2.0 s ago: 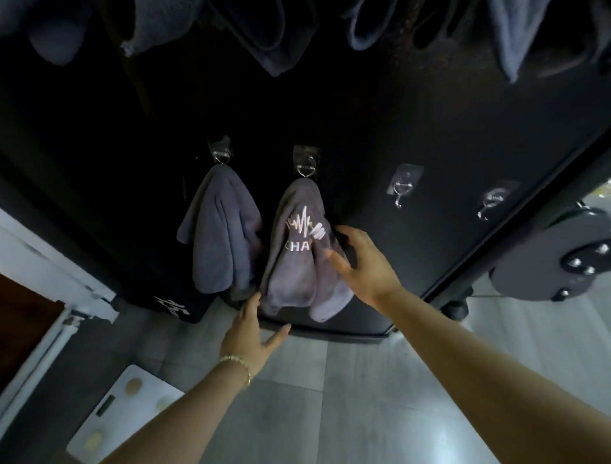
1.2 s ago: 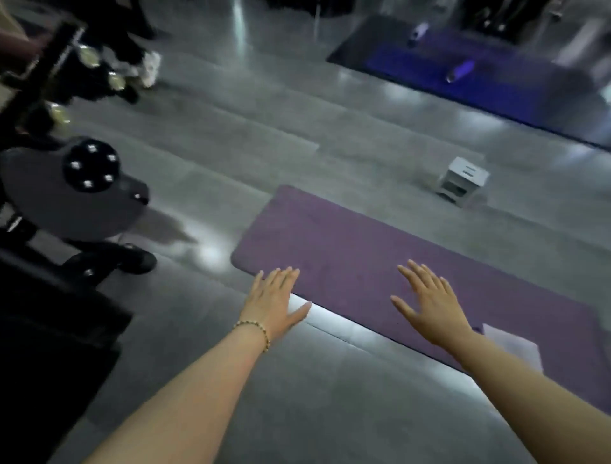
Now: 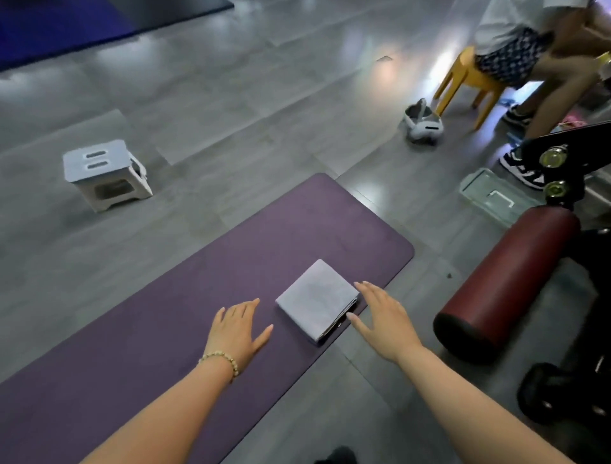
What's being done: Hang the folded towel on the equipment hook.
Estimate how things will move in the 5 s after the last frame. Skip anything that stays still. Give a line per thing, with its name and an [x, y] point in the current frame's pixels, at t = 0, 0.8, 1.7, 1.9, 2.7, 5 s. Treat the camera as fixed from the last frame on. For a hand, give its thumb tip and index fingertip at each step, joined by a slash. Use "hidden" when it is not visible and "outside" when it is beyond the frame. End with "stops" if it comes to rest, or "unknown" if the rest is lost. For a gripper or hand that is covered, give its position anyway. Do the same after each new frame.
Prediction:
light grey towel: [317, 298] [316, 299] [306, 301] [283, 305] outside hidden
left hand: [270, 320]/[256, 292] [292, 303]/[276, 295] [295, 277]/[296, 278] [287, 288]/[287, 288] outside unknown
right hand: [348, 311]/[356, 280] [315, 324]/[321, 311] [317, 301]/[320, 294] [296, 291]/[304, 268] outside unknown

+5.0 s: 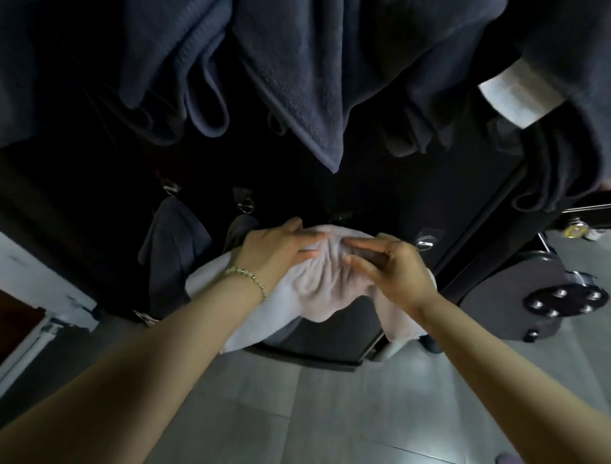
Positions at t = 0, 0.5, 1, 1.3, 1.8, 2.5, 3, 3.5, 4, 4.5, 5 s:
light grey towel: [320, 287] [317, 284] [331, 337] [325, 310] [339, 267] stops
right hand: [345, 257]/[344, 240] [342, 270]/[347, 252] [323, 299]/[336, 265] [312, 284]/[337, 257] [351, 328]/[382, 291] unknown

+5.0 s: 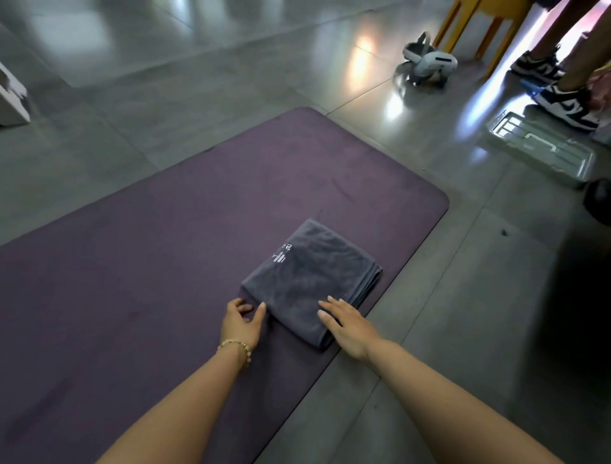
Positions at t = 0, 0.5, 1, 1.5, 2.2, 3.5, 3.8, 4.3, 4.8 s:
dark grey towel with white logo: [312, 279] [322, 276] [275, 264] hidden hidden hidden hidden hidden hidden
left hand: [265, 305]/[243, 303] [288, 263]/[279, 275] [281, 194]/[282, 206] unknown
right hand: [319, 312]/[318, 299] [320, 313]/[317, 302] [312, 185]/[320, 172] unknown

